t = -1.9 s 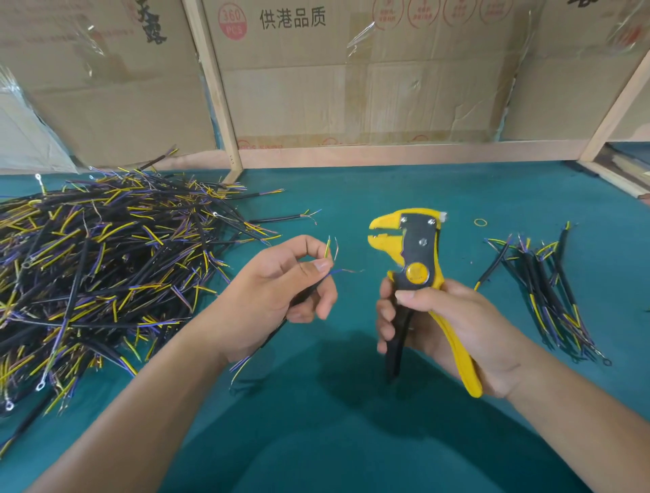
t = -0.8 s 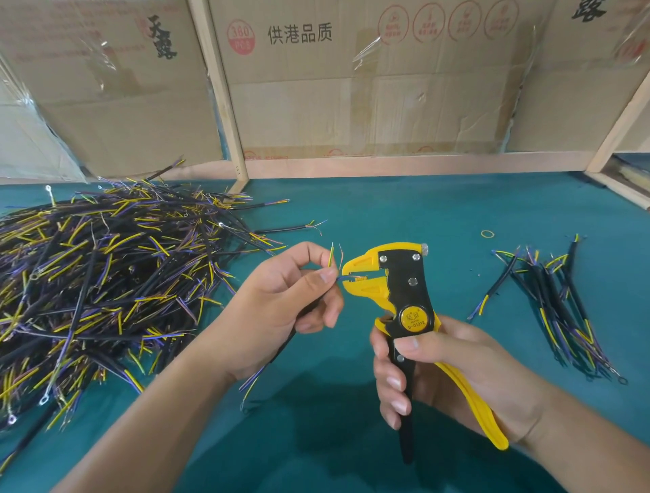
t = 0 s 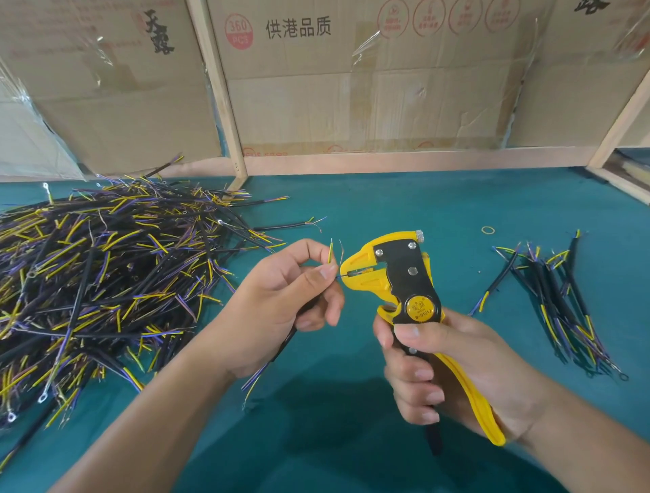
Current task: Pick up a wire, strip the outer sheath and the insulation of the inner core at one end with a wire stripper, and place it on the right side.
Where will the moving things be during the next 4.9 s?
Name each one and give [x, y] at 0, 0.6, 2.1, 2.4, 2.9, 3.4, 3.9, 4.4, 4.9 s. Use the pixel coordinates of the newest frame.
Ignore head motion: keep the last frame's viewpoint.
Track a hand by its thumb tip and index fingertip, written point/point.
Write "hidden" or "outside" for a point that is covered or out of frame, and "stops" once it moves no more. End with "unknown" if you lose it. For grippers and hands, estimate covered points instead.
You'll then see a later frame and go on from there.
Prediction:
yellow and black wire stripper: [420, 310] [424, 303] [422, 312] [426, 303] [437, 278] [426, 321] [431, 320] [448, 288] [408, 306]
black wire with yellow and purple cores: [295, 321] [297, 320] [294, 320] [295, 321] [294, 320] [287, 329] [284, 325] [275, 313] [313, 317]
left hand: [330, 266]/[330, 274] [331, 267]/[328, 276] [330, 266]/[327, 273] [331, 267]/[327, 277] [333, 280]/[331, 287] [337, 303]/[334, 312] [334, 297]/[328, 308] [319, 285]/[315, 292] [306, 248]/[326, 247]
right hand: [394, 335]/[385, 347] [396, 328]/[394, 348] [400, 338]/[372, 348] [401, 326]/[382, 341] [421, 279]/[392, 299] [416, 339]/[365, 341] [420, 337]/[362, 340] [432, 297]/[379, 308] [402, 303]/[368, 329]

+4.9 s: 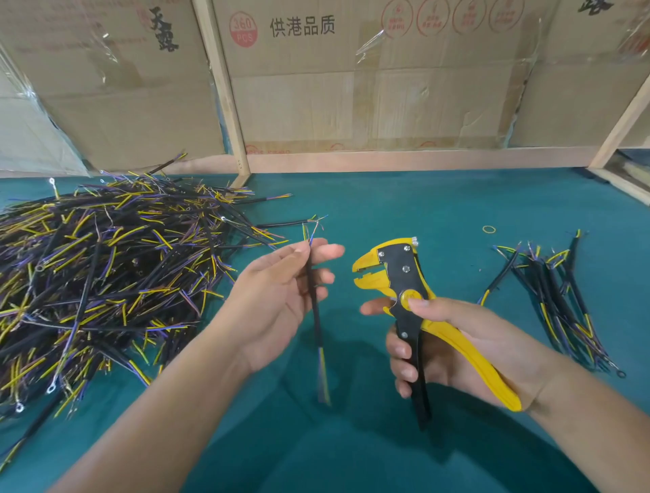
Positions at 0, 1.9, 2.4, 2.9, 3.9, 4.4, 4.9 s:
yellow and black wire stripper: [410, 302] hidden [388, 317] [368, 291] [370, 291] [362, 298] [360, 301]
left hand: [309, 245]/[329, 244] [537, 256]/[529, 268] [194, 244]/[219, 242] [172, 244]/[169, 241] [299, 254]/[300, 257] [291, 246]/[299, 245] [280, 239]/[294, 233]

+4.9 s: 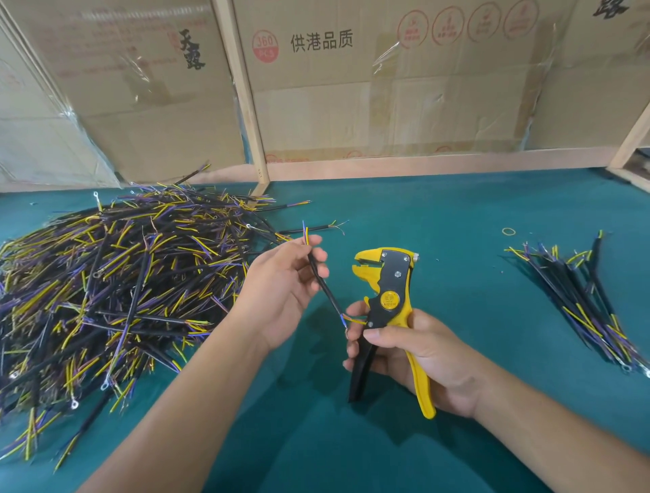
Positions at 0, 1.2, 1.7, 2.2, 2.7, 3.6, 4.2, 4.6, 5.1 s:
yellow and black wire stripper: [389, 303] [410, 293] [410, 291] [419, 287] [418, 290] [411, 294] [431, 280] [424, 282] [417, 286]
black wire with yellow and purple cores: [324, 286] [341, 265] [339, 264] [338, 297] [334, 290] [336, 292] [340, 291] [337, 287] [339, 297]
left hand: [309, 245]/[322, 239] [340, 250]/[339, 239] [337, 248]/[335, 241] [367, 308]/[368, 308] [370, 279]/[377, 292] [361, 281]/[360, 287] [362, 280]/[359, 288] [361, 282]/[355, 285] [372, 290]/[367, 296]
right hand: [361, 336]/[341, 319] [374, 301]/[372, 305] [374, 298]/[373, 306] [381, 288]/[379, 298] [381, 294]/[368, 296] [374, 303]/[367, 307] [393, 289]/[376, 287] [398, 287]/[370, 288] [393, 295]/[375, 300]

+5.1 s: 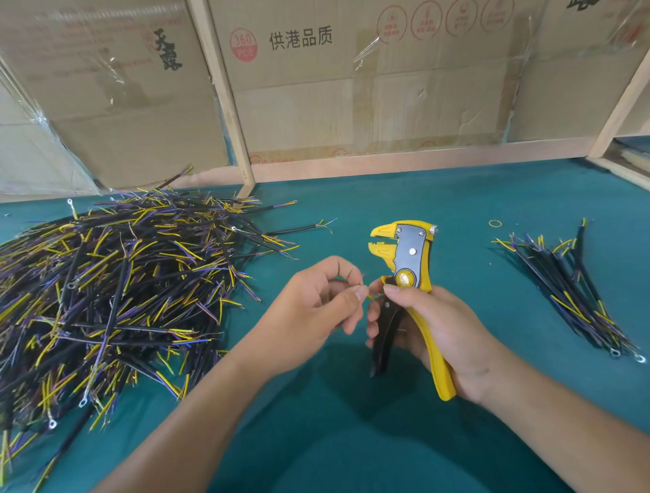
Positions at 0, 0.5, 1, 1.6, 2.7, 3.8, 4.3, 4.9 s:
yellow and black wire stripper: [405, 281] [414, 277] [399, 296] [397, 302] [403, 297] [400, 294] [395, 302] [401, 303]
black wire with yellow and purple cores: [327, 296] [323, 297] [305, 274] [306, 273] [313, 277] [304, 264] [310, 268] [312, 270]
left hand: [361, 287]/[356, 294] [354, 294]/[341, 295] [326, 274]/[332, 272] [326, 272]/[332, 270] [335, 275]/[330, 259] [319, 262]/[319, 248] [325, 268]/[323, 251] [332, 269]/[328, 253]
right hand: [382, 291]/[364, 298] [387, 294]/[373, 295] [379, 317]/[369, 327] [375, 323]/[365, 333] [371, 304]/[367, 329] [378, 313]/[353, 315] [378, 325]/[348, 323] [372, 321]/[350, 329]

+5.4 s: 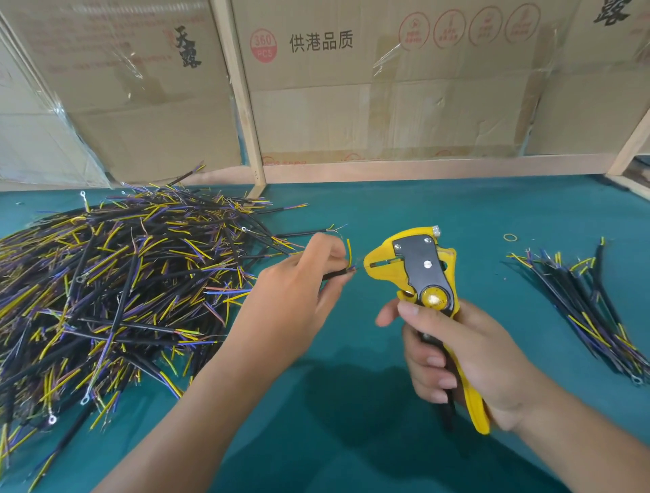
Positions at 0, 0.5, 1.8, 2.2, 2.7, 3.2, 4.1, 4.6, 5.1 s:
yellow and black wire stripper: [434, 300] [427, 298] [432, 316] [430, 317] [438, 305] [468, 279] [435, 308] [438, 307] [440, 305]
black wire with yellow and purple cores: [322, 276] [299, 265] [313, 272] [311, 273] [312, 277] [308, 272] [340, 304] [348, 307] [348, 305]
left hand: [347, 274]/[338, 259] [345, 254]/[333, 257] [354, 276]/[351, 268] [353, 276]/[348, 270] [357, 278]/[351, 272] [346, 274]/[338, 268] [386, 312]/[383, 309] [381, 318]/[376, 315] [376, 311]/[375, 310]
right hand: [396, 313]/[375, 329] [407, 310]/[364, 307] [405, 323]/[356, 330] [406, 325]/[355, 330] [412, 312]/[368, 325] [438, 284]/[388, 293] [395, 314]/[392, 326] [398, 319]/[399, 331] [401, 314]/[404, 325]

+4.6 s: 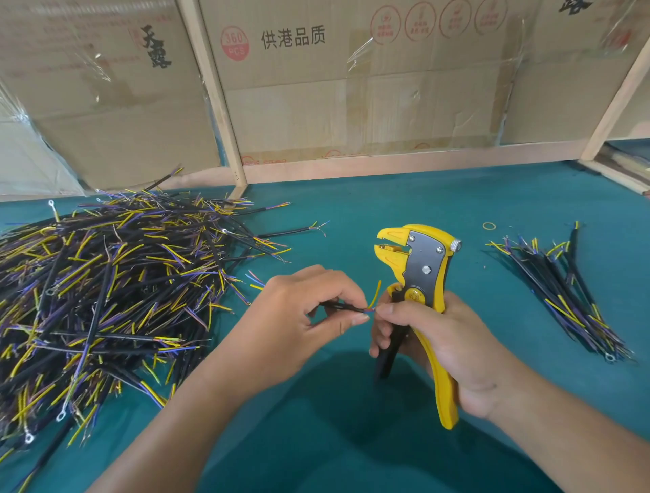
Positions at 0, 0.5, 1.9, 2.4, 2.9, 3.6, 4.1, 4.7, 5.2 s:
yellow and black wire stripper: [415, 299] [418, 296] [412, 294] [346, 304] [356, 326] stops
black wire with yellow and purple cores: [327, 304] [327, 301] [340, 233] [449, 256] [558, 278] hidden hidden hidden hidden
black wire with yellow and purple cores: hidden hidden hidden hidden hidden hidden hidden [274, 279] [283, 289]
left hand: [360, 313]/[356, 311] [355, 307]/[354, 305] [358, 230]/[369, 229] unknown
right hand: [377, 313]/[379, 325] [381, 308]/[384, 319] [384, 303]/[367, 304] [265, 461]/[258, 452] [300, 360]/[286, 354] [340, 351]/[314, 348] stops

